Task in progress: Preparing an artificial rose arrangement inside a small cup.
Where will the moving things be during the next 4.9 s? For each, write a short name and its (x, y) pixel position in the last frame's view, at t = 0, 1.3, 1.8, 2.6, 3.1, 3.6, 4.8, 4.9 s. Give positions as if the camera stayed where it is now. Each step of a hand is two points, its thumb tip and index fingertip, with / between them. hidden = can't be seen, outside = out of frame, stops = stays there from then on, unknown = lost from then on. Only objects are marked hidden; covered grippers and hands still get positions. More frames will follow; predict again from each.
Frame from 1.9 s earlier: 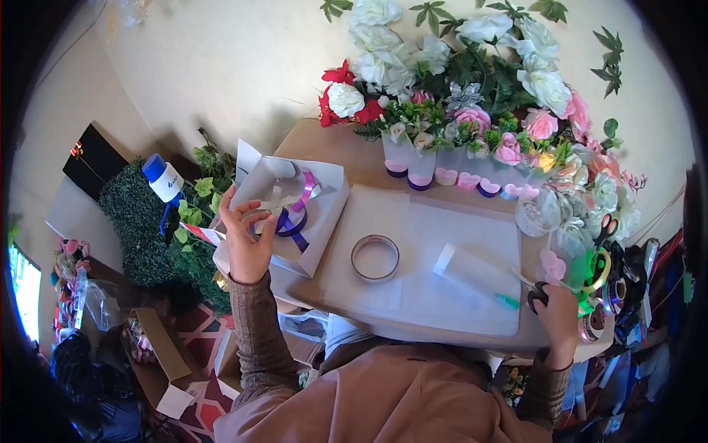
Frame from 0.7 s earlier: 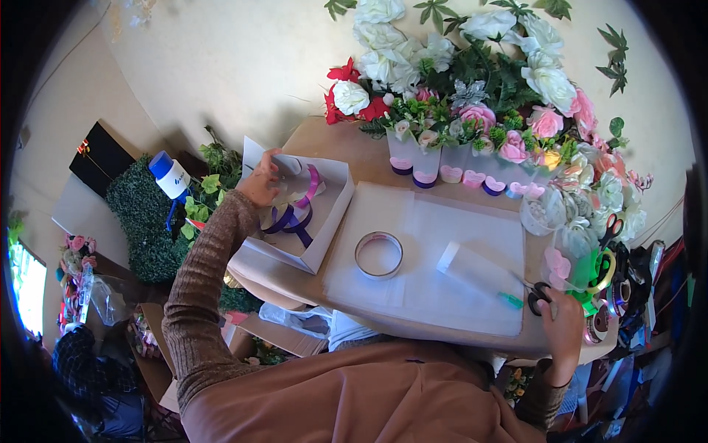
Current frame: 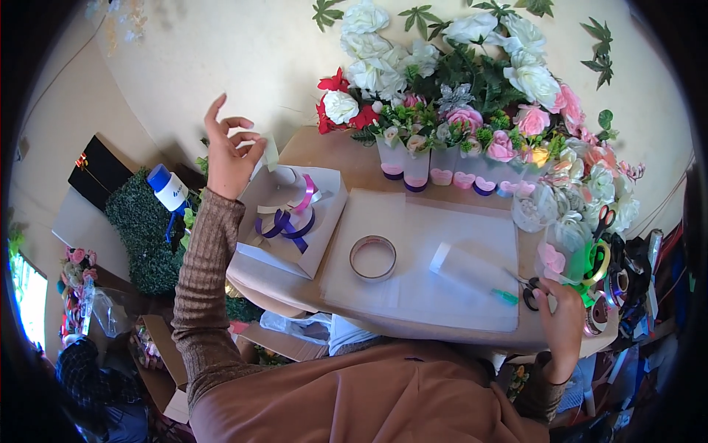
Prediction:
pale green satin ribbon strip: (271, 153) (253, 254) (384, 322) (419, 331) (424, 322) (428, 310) (435, 317) (436, 317)
small piece of double-sided tape: hidden hidden (350, 212) (392, 223) (376, 215) (398, 216) (414, 222) (414, 223)
left hand: (262, 148)/(229, 100) (233, 249)/(172, 214) (371, 303)/(338, 215) (417, 315)/(388, 230) (424, 292)/(374, 220) (426, 273)/(395, 225) (438, 286)/(408, 229) (437, 288)/(409, 230)
right hand: (540, 295)/(547, 282) (347, 347)/(351, 344) (427, 289)/(428, 277) (439, 280)/(445, 274) (441, 286)/(457, 264) (455, 284)/(465, 273) (454, 288)/(459, 283) (453, 288)/(458, 283)

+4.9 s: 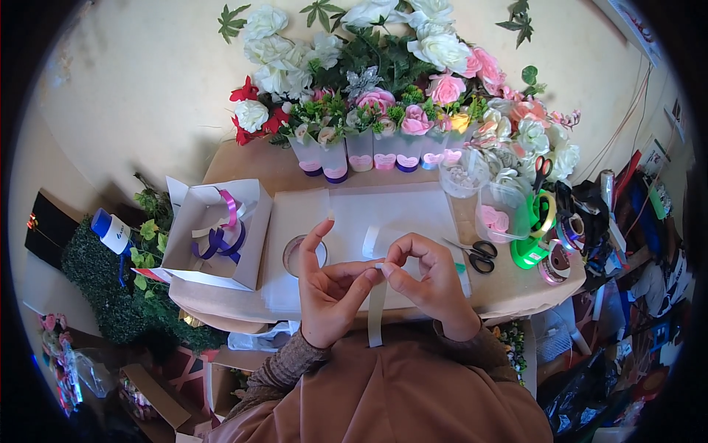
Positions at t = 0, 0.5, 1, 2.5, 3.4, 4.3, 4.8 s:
small piece of double-sided tape: (331, 215) (329, 216) (322, 218) (324, 217) (316, 216) (323, 215) (322, 213)
right hand: (385, 271)/(390, 265) (383, 268)/(389, 261) (378, 262)/(383, 252) (383, 283)/(385, 275) stops

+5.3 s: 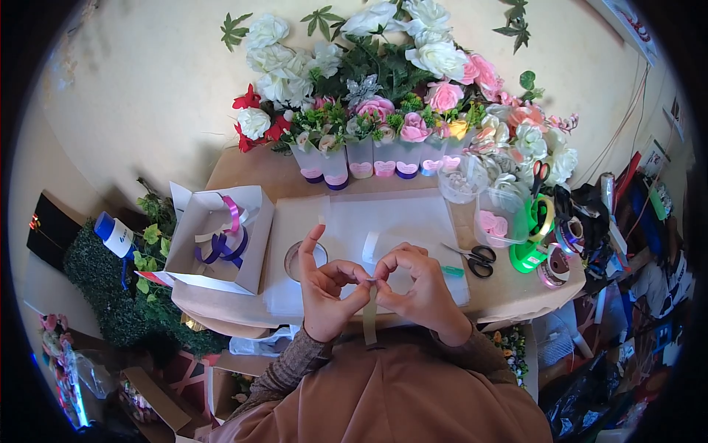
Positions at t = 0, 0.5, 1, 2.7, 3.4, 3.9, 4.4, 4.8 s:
pale green satin ribbon strip: (370, 315) (371, 314) (364, 315) (348, 319) (375, 300) (371, 314) (374, 294) (360, 253)
small piece of double-sided tape: (373, 282) (373, 280) (372, 265) hidden hidden hidden hidden hidden
small piece of double-sided tape: (322, 219) (322, 220) (324, 219) (315, 218) (359, 240) (371, 242) (374, 224) (421, 206)
left hand: (367, 283)/(320, 227) (371, 282)/(322, 227) (364, 273)/(324, 227) (366, 273)/(319, 226) (372, 288)/(352, 241) (384, 295)/(368, 245) (358, 270)/(327, 243) (318, 260)/(273, 241)
right hand: (380, 288)/(383, 280) (377, 286)/(381, 276) (388, 272)/(386, 261) (439, 210)/(441, 201) (426, 208)/(426, 202) (377, 244)/(382, 237) (374, 281)/(382, 228) (405, 257)/(421, 212)

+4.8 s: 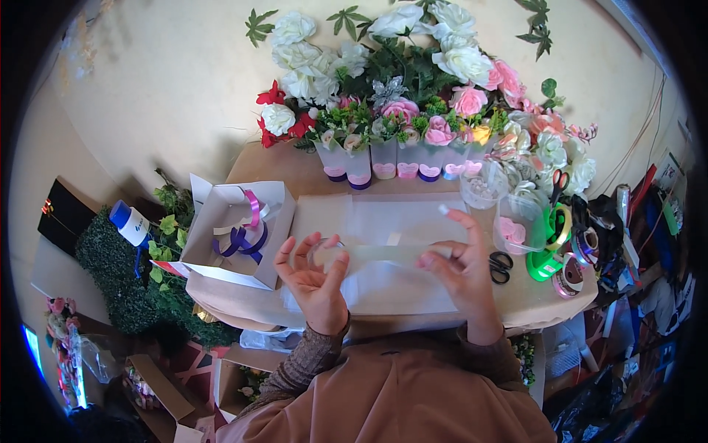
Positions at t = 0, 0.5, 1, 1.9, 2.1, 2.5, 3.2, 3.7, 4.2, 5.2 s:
pale green satin ribbon strip: (382, 254) (398, 305) (395, 293) (409, 297) (409, 297) (408, 298) (414, 292) (414, 292) (418, 295) (399, 301)
small piece of double-sided tape: (444, 209) (410, 236) (412, 246) (403, 264) (402, 264) (403, 264) (405, 262) (406, 269) (412, 263) (406, 269)
left hand: (340, 258)/(295, 237) (392, 290)/(382, 256) (379, 261)/(380, 253) (395, 276)/(403, 262) (396, 275)/(404, 262) (396, 276)/(405, 263) (400, 276)/(403, 260) (407, 286)/(405, 260) (409, 291)/(408, 265) (396, 272)/(398, 266)
right hand: (426, 259)/(443, 216) (416, 281)/(420, 235) (411, 273)/(417, 247) (408, 269)/(411, 265) (407, 268)/(410, 263) (408, 267)/(411, 263) (408, 264)/(412, 261) (409, 264)/(414, 260) (411, 262)/(417, 250) (408, 274)/(413, 267)

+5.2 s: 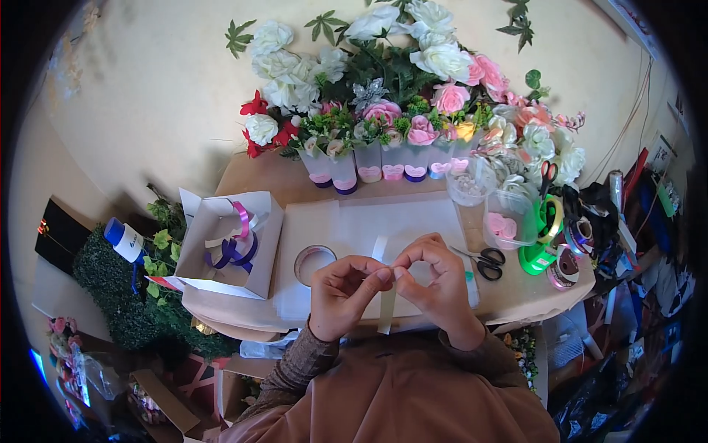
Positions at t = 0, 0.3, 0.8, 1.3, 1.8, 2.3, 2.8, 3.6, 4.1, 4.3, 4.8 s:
pale green satin ribbon strip: (387, 305) (389, 307) (393, 313) (394, 316) (397, 314) (392, 314) (391, 310) (386, 305) (375, 300) (377, 300) (381, 291)
right hand: (395, 277)/(399, 269) (397, 277)/(402, 271) (398, 288)/(404, 280) (395, 292)/(400, 283) (398, 288)/(402, 281) (400, 288)/(402, 280) (399, 282)/(399, 274) (403, 276)/(403, 271) (399, 277)/(390, 262) (401, 276)/(388, 260) (397, 281)/(394, 270)

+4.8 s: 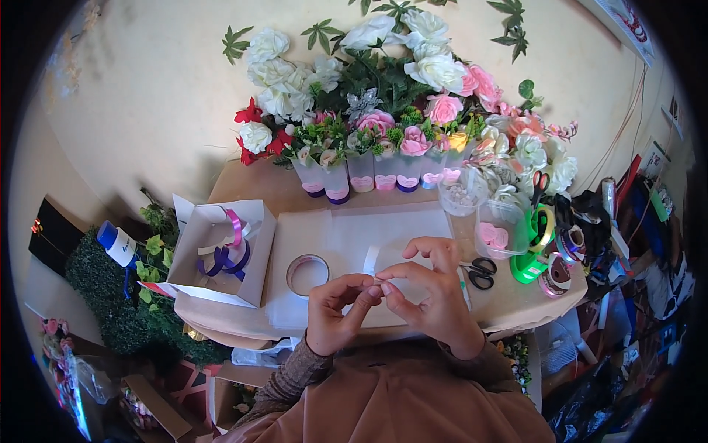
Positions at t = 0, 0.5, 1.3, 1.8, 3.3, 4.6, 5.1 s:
pale green satin ribbon strip: (374, 299) (381, 296) (386, 310) (408, 313) (439, 285) (392, 271) (392, 270)
frosted translucent plastic cup: (398, 264) (398, 264) (398, 264) (398, 264) (373, 217) (395, 224) (395, 223)
left hand: (374, 291)/(377, 282) (378, 290)/(381, 282) (376, 282)/(366, 255) (384, 293)/(377, 259) (353, 261)/(347, 244) (372, 270)/(363, 258) (373, 269)/(365, 260)
right hand: (390, 290)/(388, 279) (407, 264)/(408, 259) (444, 201)/(444, 198) (408, 285)/(405, 307) (438, 281)/(431, 279) (405, 274)/(411, 273) (405, 274)/(411, 272)

